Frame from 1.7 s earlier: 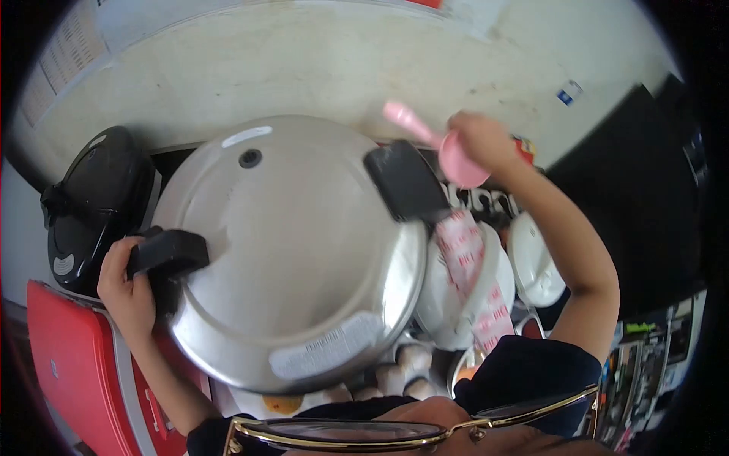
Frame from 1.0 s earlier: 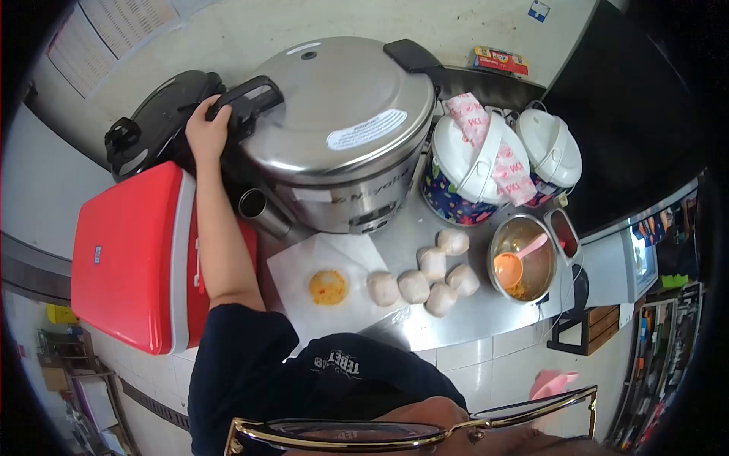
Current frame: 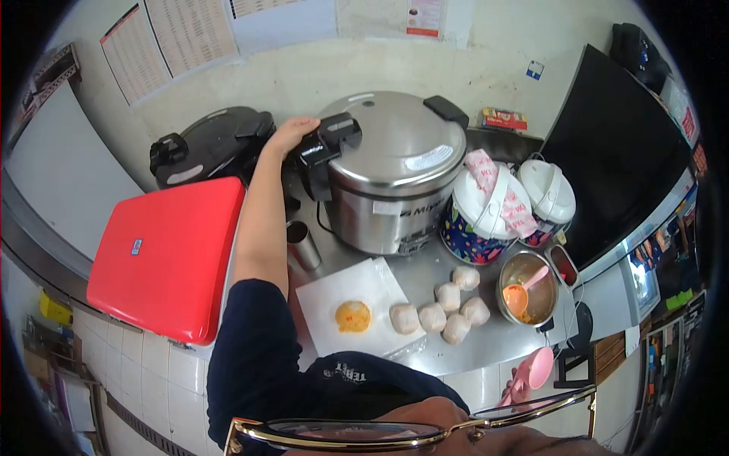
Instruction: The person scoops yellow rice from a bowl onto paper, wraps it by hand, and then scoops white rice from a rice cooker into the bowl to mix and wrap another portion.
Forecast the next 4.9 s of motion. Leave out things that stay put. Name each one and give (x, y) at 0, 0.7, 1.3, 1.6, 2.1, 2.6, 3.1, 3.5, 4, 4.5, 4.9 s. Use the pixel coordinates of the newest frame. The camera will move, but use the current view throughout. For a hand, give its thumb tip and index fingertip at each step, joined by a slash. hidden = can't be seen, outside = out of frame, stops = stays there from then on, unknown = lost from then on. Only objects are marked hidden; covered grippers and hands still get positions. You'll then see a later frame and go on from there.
pink rice scoop: (533, 372) (381, 150) (364, 186) (354, 185) (360, 180) (362, 186) (374, 169) (484, 256) (572, 271) (409, 133) (413, 142)
steel rice cooker lid: (393, 137) (422, 83) (425, 94) (418, 96) (413, 96) (405, 100) (402, 104) (404, 127) (402, 152) stops
left hand: (317, 117)/(324, 123) (382, 17)/(375, 20) (365, 29)/(361, 32) (364, 31)/(358, 32) (365, 30)/(359, 32) (358, 35)/(353, 37) (356, 37)/(351, 39) (327, 74)/(327, 64) (312, 121)/(300, 106) (369, 278)/(366, 267) (444, 308)/(445, 298)
right hand: (521, 383)/(523, 370) (401, 150)/(387, 134) (375, 180)/(369, 178) (372, 177)/(357, 177) (376, 173)/(362, 171) (375, 175)/(366, 179) (391, 170)/(384, 173) (496, 275)/(490, 269) (569, 301)/(578, 272) (453, 167)/(451, 148) (535, 277)/(533, 274)

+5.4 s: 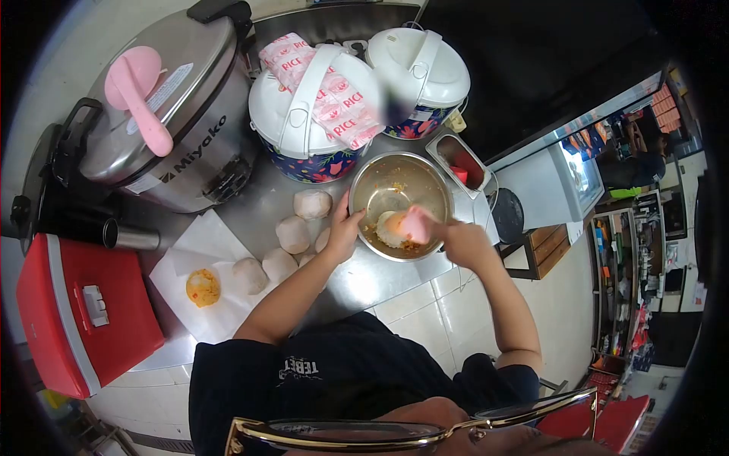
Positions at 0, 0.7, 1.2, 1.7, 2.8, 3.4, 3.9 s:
orange-stained pink scoop: (415, 226) (394, 229) (407, 197) (408, 223) (421, 236) (431, 212) (403, 233)
left hand: (364, 208)/(355, 183) (360, 212)/(360, 182) (362, 212)/(364, 181) (361, 213)/(364, 184) (356, 218)/(357, 186) (350, 220)/(349, 185) (361, 220)/(357, 192)
right hand: (445, 237)/(427, 218) (428, 241)/(417, 230) (432, 220)/(425, 211) (438, 243)/(420, 224) (446, 267)/(434, 246) (452, 243)/(455, 217) (423, 252)/(425, 228)

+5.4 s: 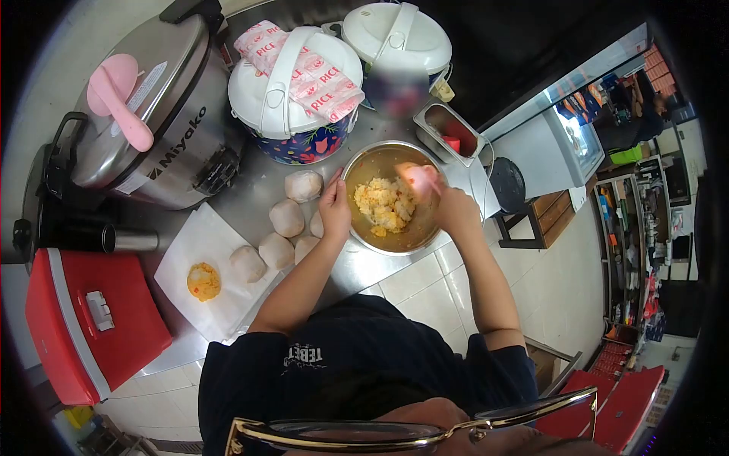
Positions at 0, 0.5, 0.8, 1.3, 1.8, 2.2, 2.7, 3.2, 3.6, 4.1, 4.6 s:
orange-stained pink scoop: (419, 181) (392, 212) (385, 224) (387, 215) (397, 197) (388, 207) (407, 215) (417, 191) (405, 191) (386, 210) (377, 236)
steel mixing bowl: (394, 197) (396, 197) (394, 197) (402, 201) (401, 200) (402, 204) (399, 209) (396, 213) stops
left hand: (341, 177)/(348, 170) (341, 177)/(347, 169) (349, 182)/(347, 168) (362, 185)/(360, 170) (354, 188)/(354, 173) (357, 201)/(355, 174) (357, 205)/(359, 174) (355, 209)/(356, 176) (358, 205)/(362, 175) (362, 198)/(359, 181) (356, 202)/(351, 185)
right hand: (429, 207)/(429, 183) (417, 223)/(409, 202) (419, 221)/(398, 201) (415, 228)/(409, 200) (420, 226)/(418, 196) (423, 225)/(419, 203) (430, 230)/(427, 218) (435, 215)/(430, 192) (445, 209)/(426, 189) (412, 245)/(408, 211) (412, 250)/(405, 221)

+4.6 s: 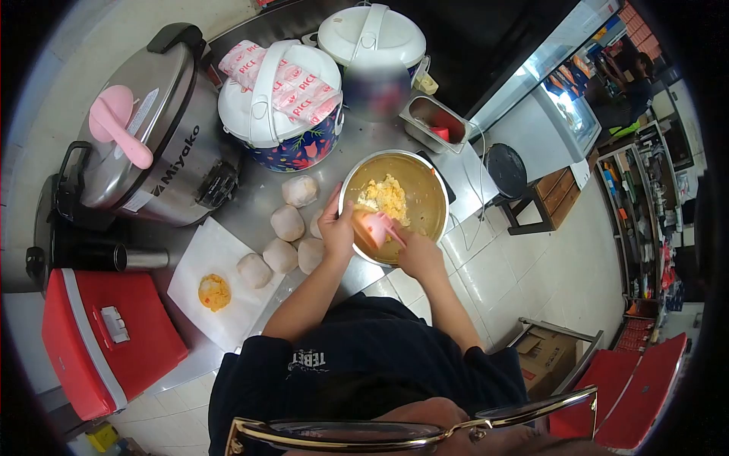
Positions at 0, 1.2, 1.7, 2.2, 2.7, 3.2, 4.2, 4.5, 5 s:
orange-stained pink scoop: (372, 229) (381, 228) (389, 226) (408, 224) (422, 193) (416, 216) (395, 227) (408, 201) (395, 211)
left hand: (348, 199)/(343, 184) (351, 191)/(348, 177) (351, 197)/(347, 183) (353, 196)/(349, 181) (361, 196)/(358, 178) (364, 197)/(360, 181) (352, 194)/(353, 185) (355, 188)/(354, 178) (240, 316)/(232, 311)
right hand: (408, 239)/(399, 212) (416, 245)/(400, 214) (421, 238)/(408, 210) (446, 223)/(425, 214) (442, 211)/(431, 197) (436, 229)/(432, 204) (429, 231)/(415, 204) (430, 222)/(423, 188) (263, 304)/(260, 298)

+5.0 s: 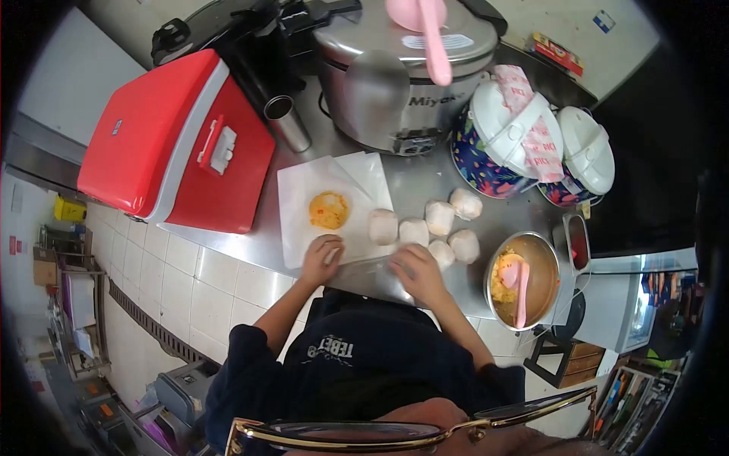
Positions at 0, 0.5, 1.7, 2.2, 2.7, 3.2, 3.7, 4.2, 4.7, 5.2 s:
paper-wrapped rice ball: (383, 226) (402, 206) (411, 204) stops
left hand: (344, 250)/(344, 241) (316, 250)/(314, 243) (324, 250)/(323, 247) (316, 243)/(317, 235) (293, 211)/(296, 210) (328, 238)/(335, 218) (324, 219)/(331, 207) (329, 196)/(329, 174) (304, 227)/(311, 220) (313, 210)/(313, 203)
right hand: (395, 263)/(397, 256) (367, 221)/(368, 208) (359, 234)/(366, 221) (358, 238)/(353, 233) (364, 213)/(363, 213) (357, 184)/(365, 167) (352, 183)/(348, 164) (353, 189)/(351, 184) (354, 232)/(350, 224) (355, 220)/(354, 211)

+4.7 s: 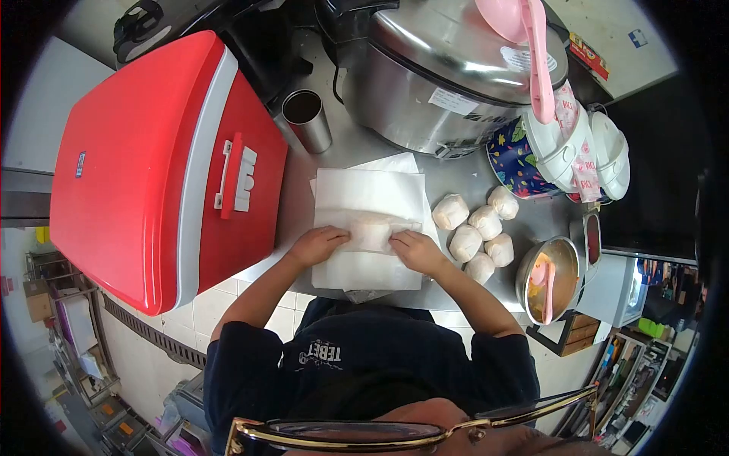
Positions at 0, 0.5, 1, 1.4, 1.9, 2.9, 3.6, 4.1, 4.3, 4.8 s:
steel mixing bowl: (549, 280) (549, 280) (549, 280) (549, 280) (549, 280) (549, 280) (550, 280) (558, 287) (559, 295) (571, 299)
white wrapping paper sheet: (369, 233) (369, 225) (372, 227) (373, 226) (392, 228) hidden (423, 263) stops
molded yellow rice portion: (369, 233) (369, 226) (371, 228) (373, 227) (392, 229) hidden (423, 263) stops
left hand: (339, 245)/(346, 236) (348, 225)/(347, 217) (350, 228)/(350, 222) (357, 235)/(358, 229) (387, 225)/(375, 206) (431, 288)/(446, 269) (544, 253)/(547, 240) (552, 269)/(559, 250) (552, 275)/(562, 258) (567, 295)/(573, 278)
right hand: (398, 249)/(394, 240) (396, 233)/(395, 223) (390, 226)/(395, 221) (386, 221)/(394, 212) (389, 221)/(402, 212) (526, 274)/(544, 267) (558, 306)/(563, 284) (553, 311)/(563, 291) (559, 310)/(568, 291) (543, 315)/(552, 297)

